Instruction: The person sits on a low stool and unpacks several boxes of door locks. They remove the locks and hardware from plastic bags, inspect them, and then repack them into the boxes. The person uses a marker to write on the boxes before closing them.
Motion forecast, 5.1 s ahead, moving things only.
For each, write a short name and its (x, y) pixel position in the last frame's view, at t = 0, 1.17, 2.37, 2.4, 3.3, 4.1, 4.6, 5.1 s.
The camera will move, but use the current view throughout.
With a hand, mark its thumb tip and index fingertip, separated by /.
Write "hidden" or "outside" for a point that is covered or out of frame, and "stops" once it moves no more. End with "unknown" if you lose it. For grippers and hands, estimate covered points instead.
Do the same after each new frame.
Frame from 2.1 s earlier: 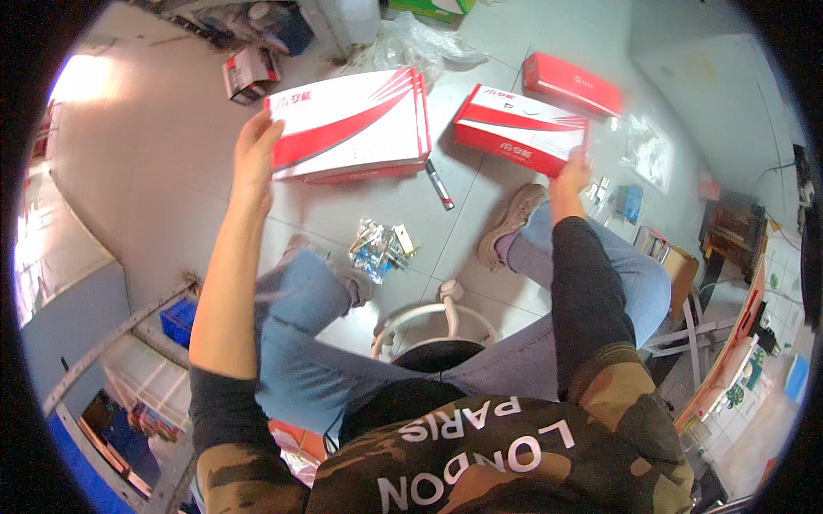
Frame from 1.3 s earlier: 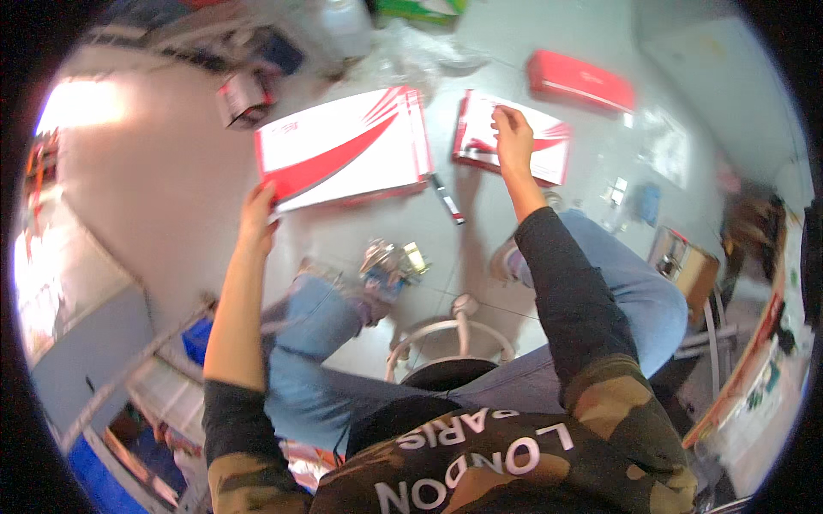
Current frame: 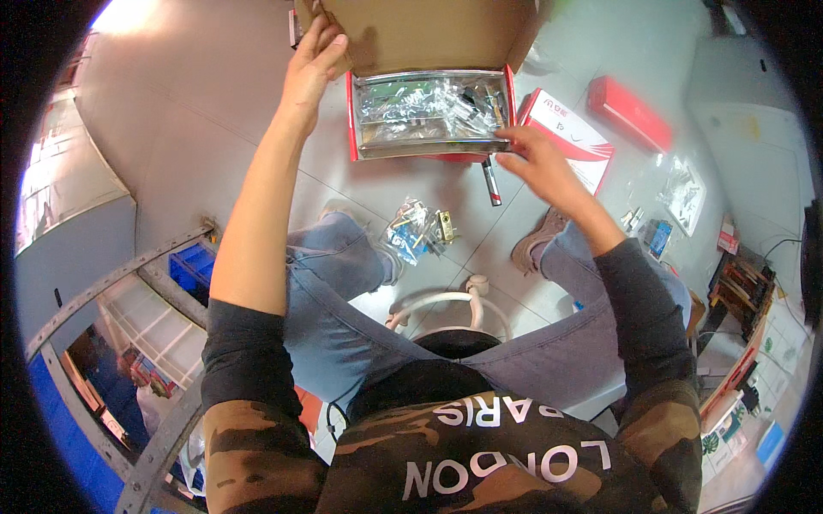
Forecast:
red and white lock box: (431, 109) (433, 113) (429, 107) (428, 106) (433, 114) (440, 93) (444, 106) (442, 111)
green lock body in plastic bag: (401, 98) (416, 89) (347, 62) (344, 60) (426, 90) (438, 105) (418, 84) (427, 95)
left hand: (348, 37)/(322, 20) (388, 90)/(392, 84) (383, 42)/(363, 17) (376, 33)/(359, 16) (416, 116)/(407, 76) (428, 68)/(473, 102) (412, 104)/(398, 59) (415, 113)/(413, 61)
right hand: (506, 159)/(504, 133) (508, 168)/(507, 145) (516, 116)/(522, 84) (511, 125)/(513, 95) (502, 164)/(500, 139) (519, 110)/(516, 91) (525, 90)/(538, 60) (555, 71)/(554, 51)

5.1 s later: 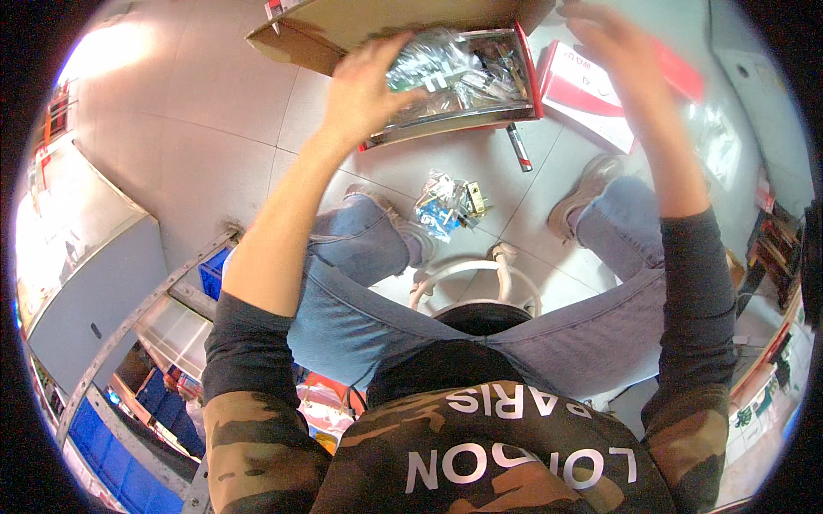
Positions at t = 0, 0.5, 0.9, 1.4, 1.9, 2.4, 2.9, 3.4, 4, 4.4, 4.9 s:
red and white lock box: (447, 84) (441, 78) (444, 97) (442, 101) (438, 98) (442, 102) (440, 98) (437, 86) (439, 78) (472, 62) (409, 65)
left hand: (418, 88)/(405, 32) (392, 130)/(392, 113) (343, 108)/(342, 109) (367, 129)/(369, 147) (379, 140)/(383, 156) (387, 157)/(387, 159) (383, 160)/(374, 151) (381, 153)/(370, 138) (371, 109)/(382, 118) (398, 88)/(399, 87) (346, 107)/(354, 110)
right hand: (573, 23)/(567, 0) (607, 14)/(584, 1) (533, 87)/(539, 68) (534, 121)/(536, 127) (531, 121)/(532, 124) (533, 127)/(529, 136) (530, 130)/(531, 132) (538, 120)/(541, 95) (540, 88)/(533, 96) (570, 90)/(551, 91) (520, 143)/(536, 133)

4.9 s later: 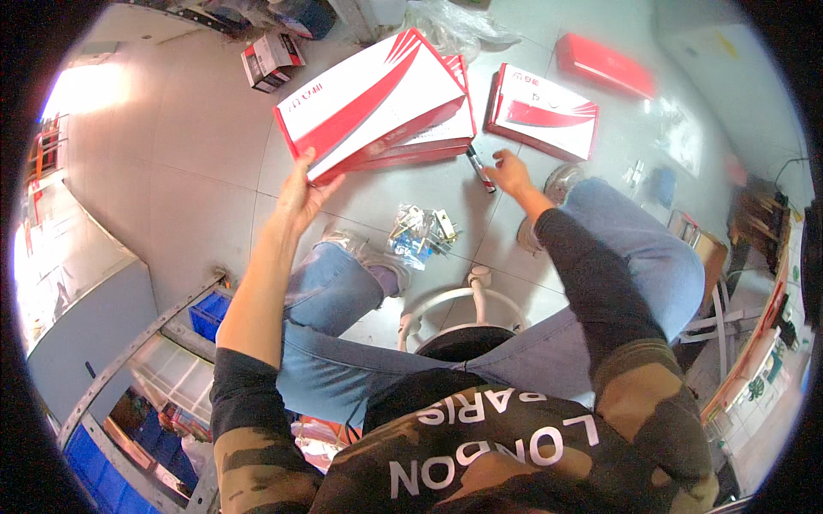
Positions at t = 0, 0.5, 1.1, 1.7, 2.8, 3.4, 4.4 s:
red and white lock box: (370, 105) (372, 112) (372, 111) (372, 111) (391, 112) stops
marker pen: (481, 170) (501, 150) outside (194, 180) (253, 123) (264, 118) (289, 90)
left hand: (315, 148)/(324, 151) (312, 139)/(293, 133) (468, 260)/(466, 239) (336, 141)/(330, 140) (348, 154)/(352, 162) (347, 154)/(351, 164) (348, 158)/(352, 168)
right hand: (481, 167)/(496, 155) (506, 167)/(517, 173) (450, 253)/(464, 245) (369, 101)/(379, 98) (374, 100)/(380, 90) (382, 97)/(388, 89) (404, 72)/(412, 64)

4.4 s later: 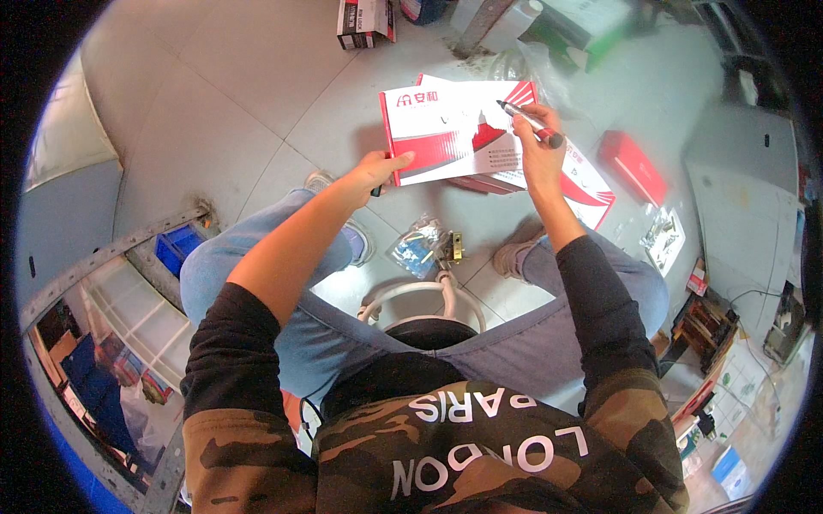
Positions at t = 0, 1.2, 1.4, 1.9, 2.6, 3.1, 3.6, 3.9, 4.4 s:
red and white lock box: (459, 131) (480, 138) (480, 138) (480, 138) (461, 127) (514, 178) (606, 190) (586, 183) (589, 183)
red and white lock box: (489, 180) (489, 180) (489, 180) (489, 180) (489, 180) (489, 180) (489, 180) (467, 128) (457, 127)
marker pen: (530, 122) (501, 229) (487, 230) (489, 229) (357, 144) (414, 178) (476, 177) (410, 141) (384, 142)
left hand: (414, 155)/(402, 163) (500, 244)/(490, 230) (491, 245)/(479, 231) (489, 178)/(493, 214) (373, 136)/(370, 136) (434, 178)/(430, 177) (491, 192)/(484, 174) (427, 155)/(416, 145) (401, 145)/(401, 148)
right hand: (518, 117)/(524, 112) (532, 205)/(512, 218) (517, 205)/(498, 217) (526, 193)/(515, 211) (520, 156)/(528, 153) (566, 197)/(553, 194) (628, 233)/(622, 226) (613, 218)/(607, 218) (507, 176)/(511, 172)

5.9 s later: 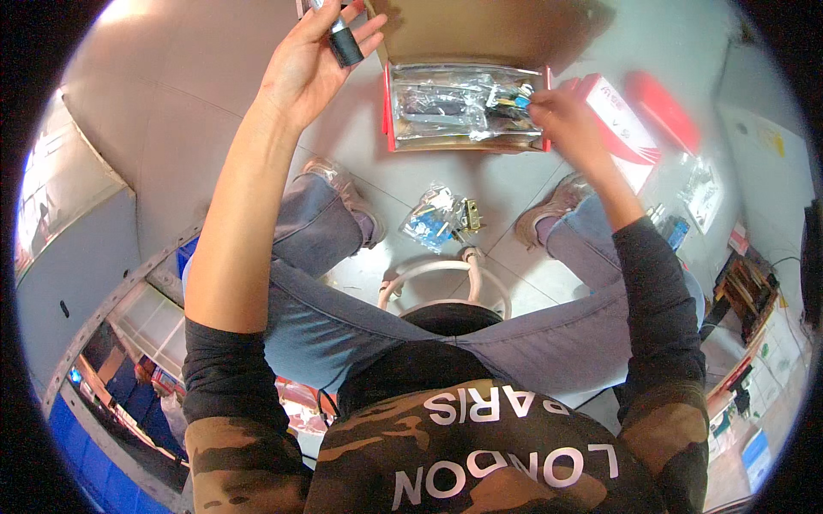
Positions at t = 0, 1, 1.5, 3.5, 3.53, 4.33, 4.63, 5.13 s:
red and white lock box: (467, 103) (450, 102) (455, 101) (466, 110) (467, 113) (467, 123) stops
marker pen: (333, 26) (352, 35) (347, 44) (367, 70) (373, 74) (378, 148) (379, 147) (381, 154)
silver lock body in plastic bag: (444, 105) (472, 134) (476, 134) hidden hidden hidden hidden hidden
left hand: outside outside outside (380, 73)/(384, 74) (387, 85)/(389, 84) (392, 145)/(390, 150) (393, 146)/(393, 154) (395, 152)/(400, 157)
right hand: (534, 111)/(535, 99) (507, 106)/(454, 119) (516, 110)/(445, 117) (572, 160)/(576, 163) (580, 164)/(584, 168) (529, 156)/(528, 164) (527, 157)/(525, 160) (531, 157)/(527, 157)

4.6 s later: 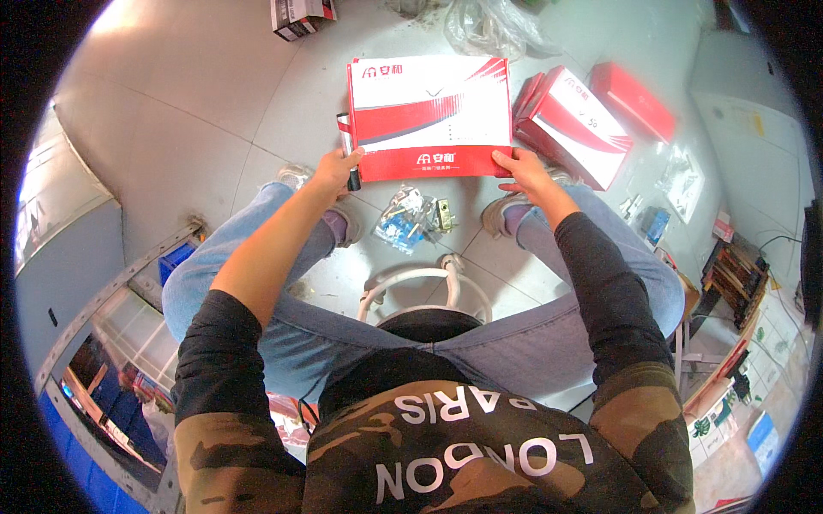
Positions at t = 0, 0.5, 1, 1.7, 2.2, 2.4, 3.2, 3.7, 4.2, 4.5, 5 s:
red and white lock box: (431, 121) (432, 122) (432, 123) (425, 106) (424, 110) (451, 116) (582, 121) stops
marker pen: (348, 150) (350, 157) (348, 155) (338, 145) (329, 140) (350, 128) (330, 106) (340, 132) (336, 141) (309, 29) (332, 21)
left hand: (361, 149)/(362, 157) (363, 153)/(368, 159) (360, 161)/(361, 164) (358, 158)/(358, 145) (343, 132)/(351, 137) (374, 128)/(379, 128) (350, 111)/(345, 117) (352, 128)/(349, 132) (351, 139)/(353, 149) (323, 15)/(341, 26) outside
right hand: (493, 151)/(493, 156) (497, 152)/(494, 153) (497, 154)/(499, 149) (494, 146)/(498, 130) (486, 134)/(495, 134) (527, 151)/(525, 154) (630, 154)/(640, 155) (489, 154)/(500, 143) (488, 130)/(488, 139) (543, 80)/(515, 82) (411, 106)/(418, 99)

